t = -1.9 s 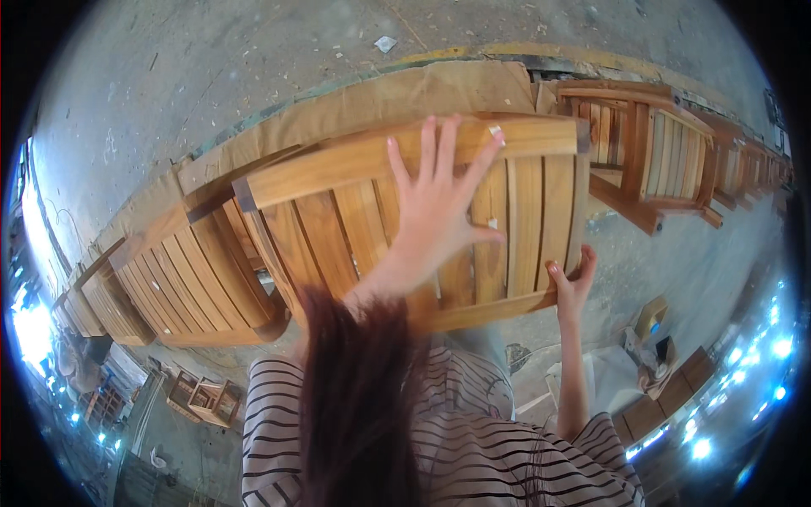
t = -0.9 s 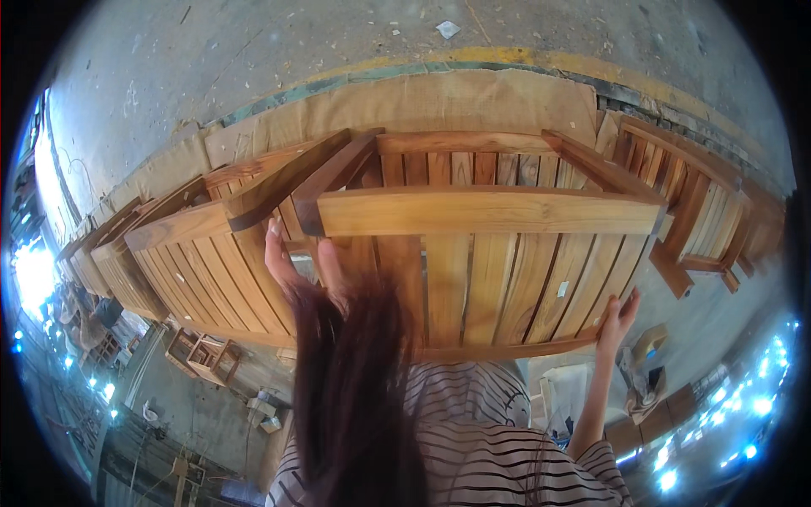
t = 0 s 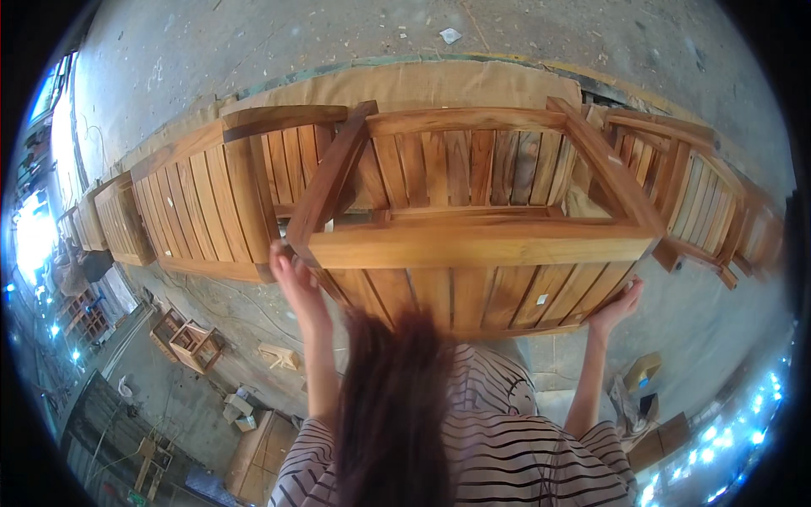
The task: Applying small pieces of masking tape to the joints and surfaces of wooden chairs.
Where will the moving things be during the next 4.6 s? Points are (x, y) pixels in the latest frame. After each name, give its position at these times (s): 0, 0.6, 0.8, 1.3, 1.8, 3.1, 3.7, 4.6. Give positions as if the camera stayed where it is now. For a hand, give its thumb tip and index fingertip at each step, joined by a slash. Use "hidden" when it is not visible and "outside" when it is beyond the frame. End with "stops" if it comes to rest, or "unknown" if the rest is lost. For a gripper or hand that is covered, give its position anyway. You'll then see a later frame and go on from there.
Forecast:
slatted wooden chair: (466, 222) (463, 231) (463, 231) (471, 236) (471, 238) (474, 240) (474, 238) (481, 236)
roll of masking tape: hidden hidden hidden hidden hidden (675, 282) (581, 252) (585, 254)
small piece of masking tape: (326, 137) (359, 142) (367, 151) (367, 152) (368, 153) hidden hidden (376, 166)
left hand: (274, 255)/(275, 236) (357, 146)/(355, 120) (362, 153)/(351, 111) (365, 153)/(364, 120) (366, 156)/(370, 131) (367, 164)/(365, 158) (359, 167)/(364, 144) (395, 157)/(395, 145)
right hand: (640, 284)/(626, 276) (615, 319)/(614, 302) (613, 320)/(612, 303) (610, 322)/(609, 306) (603, 324)/(607, 310) (674, 307)/(679, 297) (587, 281)/(582, 270) (582, 283)/(581, 268)

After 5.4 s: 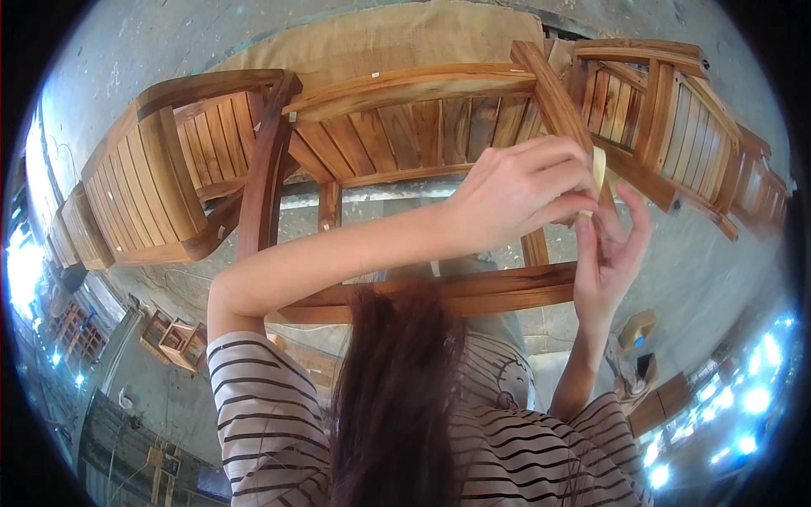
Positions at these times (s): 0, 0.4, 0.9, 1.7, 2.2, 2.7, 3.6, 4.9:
slatted wooden chair: (424, 184) (424, 184) (424, 184) (424, 184) (424, 184) (424, 184) (423, 190) (400, 31)
roll of masking tape: (596, 177) (602, 185) (610, 189) (616, 199) (611, 197) (617, 198) (599, 143) hidden
small piece of masking tape: hidden hidden hidden (506, 42) hidden hidden (519, 87) hidden
left hand: (575, 209)/(581, 190) (578, 228)/(578, 215) (585, 181)/(586, 178) (500, 85)/(515, 48) (517, 85)/(531, 70) (532, 64)/(530, 67) (302, 88)/(283, 69) (246, 150)/(263, 132)
right hand: (585, 220)/(616, 185) (596, 221)/(614, 197) (597, 228)/(602, 224) (609, 228)/(617, 221) (602, 227)/(610, 220) (614, 227)/(621, 219) (602, 122)/(599, 125) (605, 128)/(600, 113)

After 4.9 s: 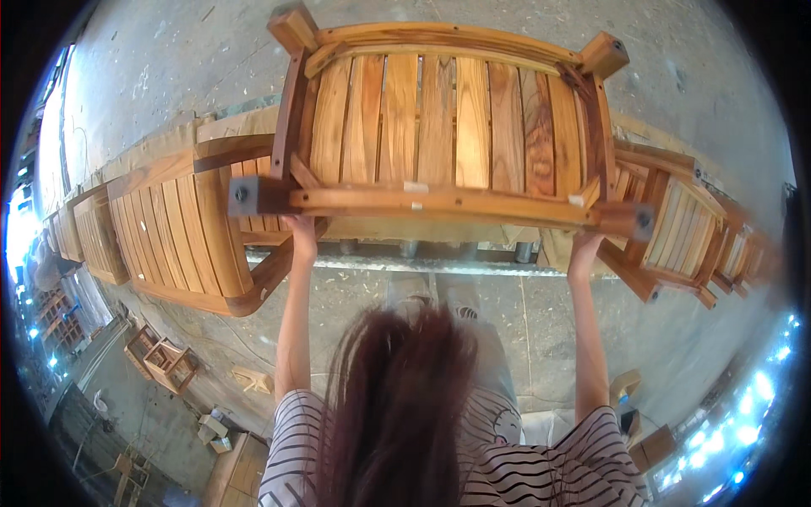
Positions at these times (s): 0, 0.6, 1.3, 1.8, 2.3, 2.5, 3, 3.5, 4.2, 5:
slatted wooden chair: (444, 131) (442, 183) stops
roll of masking tape: hidden (484, 293) (461, 319) (462, 313) (490, 320) (503, 309) (533, 314) (613, 242) stops
small piece of masking tape: hidden hidden hidden hidden (367, 122) (382, 101) (385, 94) (381, 86) (379, 94) (379, 94)
left hand: (283, 211)/(298, 195) (435, 293)/(431, 276) (458, 317)/(460, 309) (456, 321)/(455, 318) (358, 118)/(355, 110) (377, 96)/(376, 87) (375, 99)/(375, 91) (369, 97)/(377, 83) (527, 252)/(521, 248) (539, 250)/(527, 243)
right hand: (602, 228)/(599, 211) (490, 292)/(490, 280) (463, 320)/(463, 303) (467, 332)/(469, 330) (494, 339)/(494, 336) (505, 329)/(506, 324) (537, 339)/(539, 335) (608, 257)/(611, 254) stops

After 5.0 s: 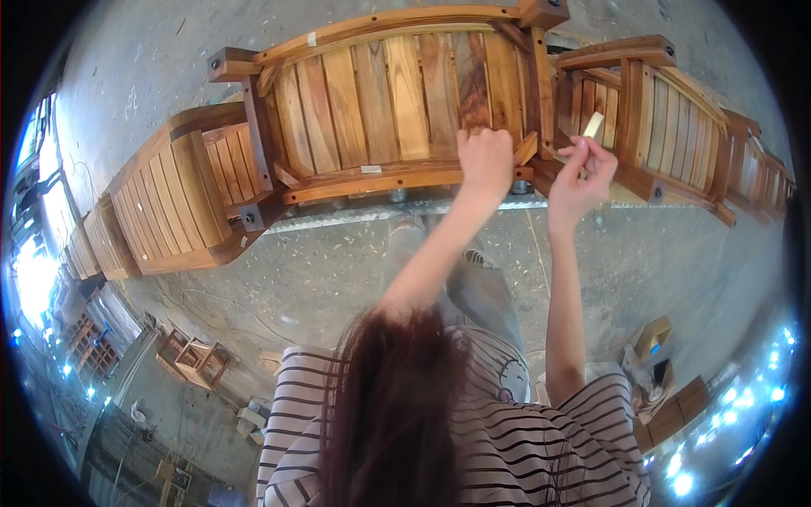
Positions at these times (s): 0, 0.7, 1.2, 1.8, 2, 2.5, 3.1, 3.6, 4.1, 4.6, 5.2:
roll of masking tape: (590, 131) (586, 126) (588, 127) (589, 127) (589, 127) (591, 127) (593, 130) (593, 131) (592, 129) (570, 123) (569, 122)
left hand: (514, 157)/(499, 152) (370, 167)/(366, 166) (368, 166)/(362, 166) (364, 169)/(359, 171) (366, 171)/(356, 169) (374, 178)/(347, 165) (318, 52)/(313, 46) (313, 45)/(313, 36) (308, 46)/(315, 35) (313, 41)/(310, 24) (317, 37)/(312, 24)
right hand: (579, 143)/(583, 140) (585, 145)/(590, 140) (588, 144)/(591, 139) (588, 144)/(591, 139) (588, 144)/(590, 140) (588, 144)/(590, 140) (590, 147)/(594, 142) (591, 149)/(594, 143) (586, 146)/(591, 140) (568, 133)/(571, 128) (568, 130)/(571, 126)

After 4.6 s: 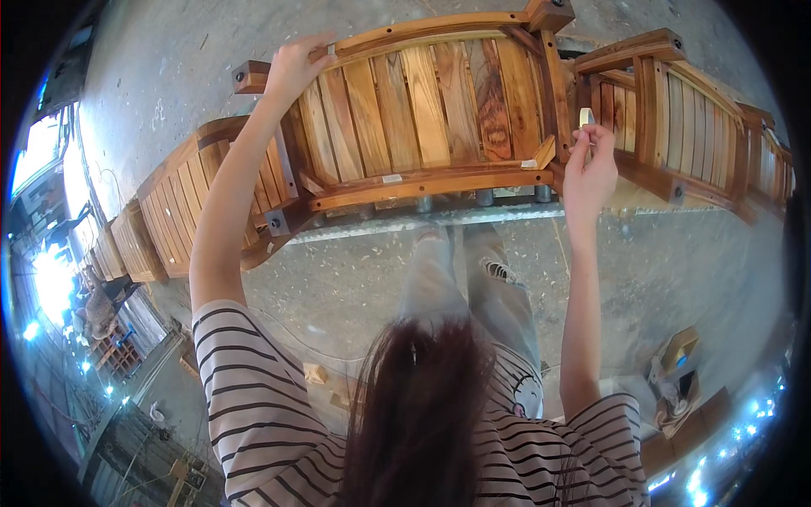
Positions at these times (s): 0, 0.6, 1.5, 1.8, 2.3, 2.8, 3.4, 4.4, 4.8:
slatted wooden chair: (414, 114) (413, 117) (442, 192) (440, 194) (426, 202) stops
roll of masking tape: (585, 124) (584, 124) (594, 152) (597, 159) (589, 142) (587, 140) (607, 158) (627, 177) (615, 175)
small piece of masking tape: hidden hidden hidden hidden hidden hidden (521, 100) (322, 178) (340, 221)
left hand: (332, 54)/(329, 39) (336, 51)/(330, 38) (347, 241)/(346, 229) (352, 251)/(349, 238) (577, 186)/(578, 151) (581, 174)/(578, 161) (506, 102)/(508, 106) (334, 218)/(324, 175) (323, 271)/(322, 217)
right hand: (584, 135)/(587, 129) (584, 131)/(587, 128) (605, 183)/(601, 179) (604, 143)/(600, 139) (596, 193)/(598, 159) (597, 184)/(608, 139) (605, 188)/(608, 180) (639, 187)/(636, 181) (631, 173)/(629, 168)

